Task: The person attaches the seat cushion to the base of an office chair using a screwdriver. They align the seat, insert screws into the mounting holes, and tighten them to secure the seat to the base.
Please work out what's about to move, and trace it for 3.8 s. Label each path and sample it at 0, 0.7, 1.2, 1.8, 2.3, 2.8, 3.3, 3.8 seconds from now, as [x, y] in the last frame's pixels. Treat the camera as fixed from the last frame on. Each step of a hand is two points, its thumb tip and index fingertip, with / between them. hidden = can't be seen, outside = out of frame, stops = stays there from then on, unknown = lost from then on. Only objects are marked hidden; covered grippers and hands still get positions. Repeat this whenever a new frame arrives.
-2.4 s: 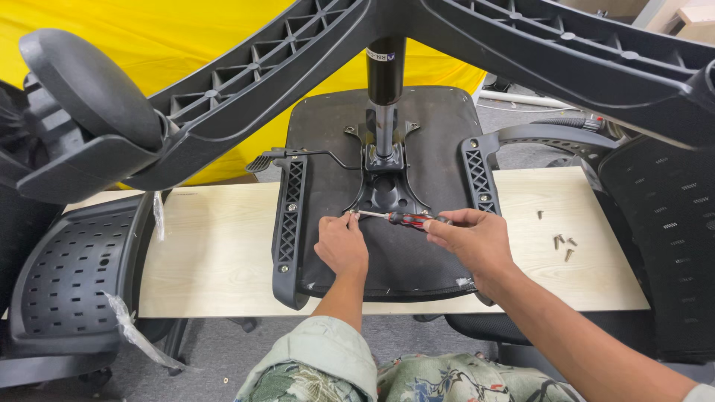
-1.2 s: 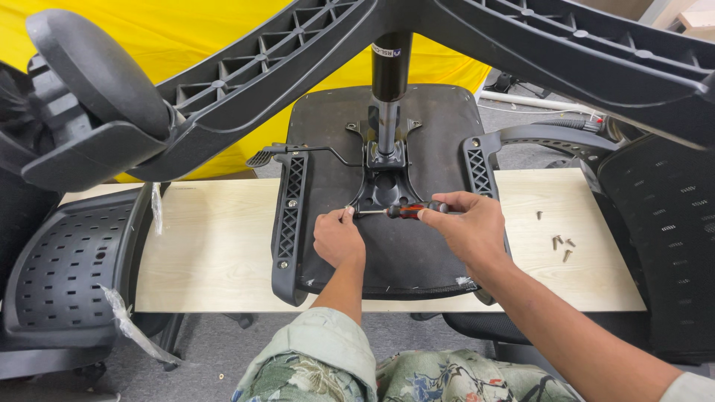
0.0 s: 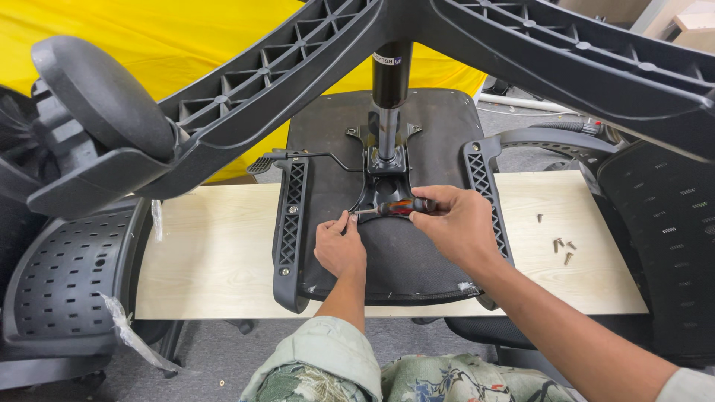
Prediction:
red and black screwdriver: [397, 207] [378, 198] [357, 182] [353, 182] [349, 178] [347, 180] [358, 180] [359, 180]
left hand: [354, 216]/[347, 214] [355, 215]/[349, 215] [358, 217]/[349, 214] [358, 213]/[349, 213] [352, 215]/[348, 212] [351, 216]/[352, 209] [337, 218]/[341, 206] [352, 194]/[355, 173]
right hand: [418, 219]/[419, 192] [382, 196]/[401, 165] [357, 175]/[350, 141] [335, 181]/[368, 165] [341, 185]/[339, 152] [340, 193]/[341, 152] [358, 181]/[351, 138] [357, 177]/[351, 144]

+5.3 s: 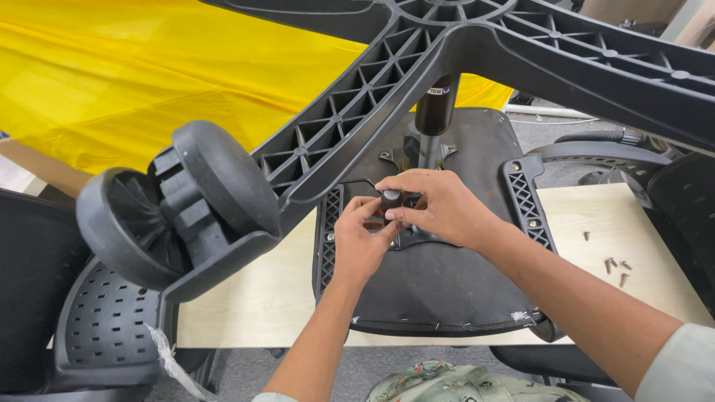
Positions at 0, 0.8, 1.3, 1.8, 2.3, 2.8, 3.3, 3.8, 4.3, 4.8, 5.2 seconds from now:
red and black screwdriver: [392, 208] [392, 205] [397, 205] [392, 202] [381, 201] [382, 197] [386, 199] [387, 204] [380, 205] [391, 200] [381, 204]
left hand: [405, 221]/[392, 198] [406, 221]/[391, 199] [393, 218]/[384, 192] [403, 224]/[385, 193] [382, 214]/[372, 186] [392, 214]/[377, 188] [396, 215]/[379, 189] [394, 215]/[372, 186] [375, 214]/[365, 183] [405, 217]/[375, 196] [380, 211]/[373, 194]
right hand: [394, 215]/[381, 185] [391, 217]/[391, 189] [390, 214]/[381, 189] [377, 213]/[392, 194] [387, 203]/[375, 179] [379, 205]/[376, 178] [384, 208]/[379, 176] [384, 219]/[374, 180] [393, 206]/[370, 185] [385, 208]/[399, 184] [387, 214]/[370, 179]

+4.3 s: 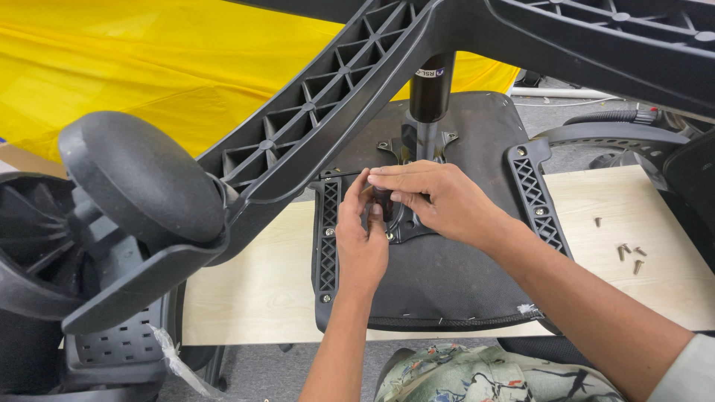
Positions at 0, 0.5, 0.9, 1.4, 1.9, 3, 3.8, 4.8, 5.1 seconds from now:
left hand: [377, 207]/[366, 175] [409, 210]/[377, 188] [383, 204]/[375, 186] [391, 219]/[375, 198] [379, 220]/[365, 194] [389, 227]/[383, 212] [379, 231]/[375, 206] [394, 218]/[379, 201] [389, 225]/[380, 201]
right hand: [395, 199]/[371, 177] [387, 201]/[402, 174] [390, 207]/[371, 170] [382, 213]/[361, 172] [376, 220]/[377, 181] [382, 225]/[381, 171] [384, 226]/[376, 177] [380, 204]/[385, 173] [376, 204]/[371, 168]

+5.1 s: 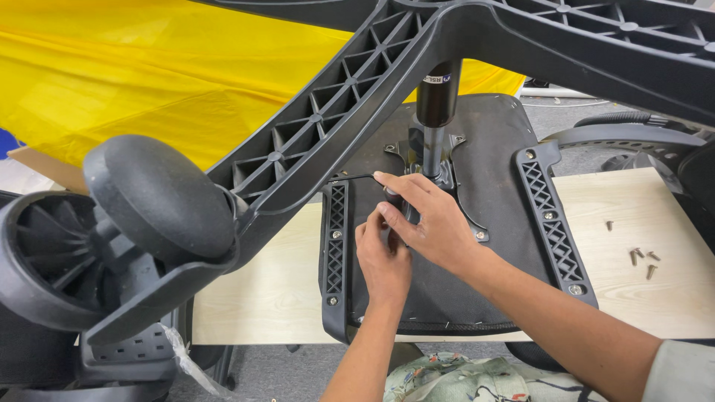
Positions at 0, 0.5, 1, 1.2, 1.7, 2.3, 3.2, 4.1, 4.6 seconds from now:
left hand: [398, 231]/[388, 206] [404, 219]/[388, 207] [396, 224]/[381, 199] [402, 218]/[383, 200] [397, 221]/[376, 193] [403, 220]/[382, 198] [405, 215]/[380, 190] [405, 217]/[386, 191] [389, 208]/[372, 182]
right hand: [384, 210]/[380, 174] [379, 212]/[367, 183] [387, 211]/[381, 182] [386, 206]/[379, 183] [383, 208]/[389, 168] [381, 220]/[386, 183] [377, 212]/[387, 186] [373, 213]/[404, 189] [390, 201]/[380, 180]

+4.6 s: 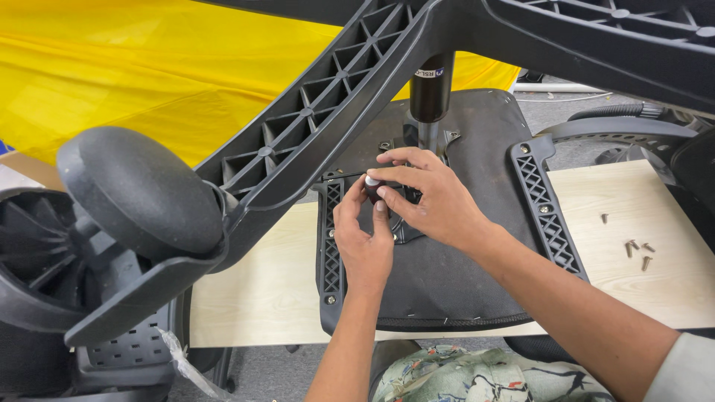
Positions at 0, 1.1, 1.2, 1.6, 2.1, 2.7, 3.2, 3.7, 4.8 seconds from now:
left hand: [383, 202]/[364, 176] [398, 204]/[369, 180] [397, 205]/[371, 178] [388, 201]/[369, 177] [381, 203]/[365, 170] [401, 202]/[377, 176] [399, 201]/[373, 174] [403, 202]/[377, 176] [391, 220]/[379, 191]
right hand: [382, 195]/[372, 173] [382, 202]/[380, 177] [382, 204]/[385, 180] [390, 199]/[380, 171] [389, 228]/[381, 215] [402, 231]/[398, 221] [400, 235]/[399, 228] [398, 238]/[398, 225] [380, 214]/[381, 165]

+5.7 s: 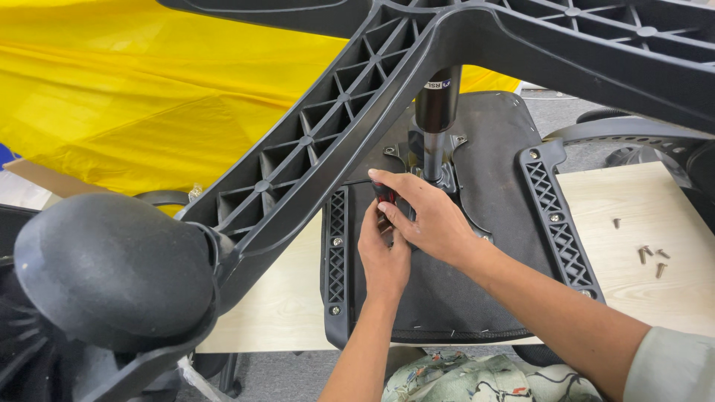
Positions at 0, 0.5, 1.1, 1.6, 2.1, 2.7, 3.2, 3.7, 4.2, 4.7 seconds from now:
left hand: [398, 221]/[384, 196] [400, 237]/[396, 232] [398, 237]/[395, 245] [402, 240]/[395, 239] [400, 243]/[388, 230] [405, 234]/[394, 231] [399, 240]/[390, 232] [404, 236]/[394, 232] [398, 238]/[393, 233] [395, 245]/[395, 236]
right hand: [382, 209]/[373, 171] [385, 217]/[378, 171] [385, 228]/[375, 181] [383, 225]/[384, 174] [388, 226]/[386, 177] [382, 224]/[379, 175] [386, 222]/[384, 174] [383, 223]/[378, 176] stops

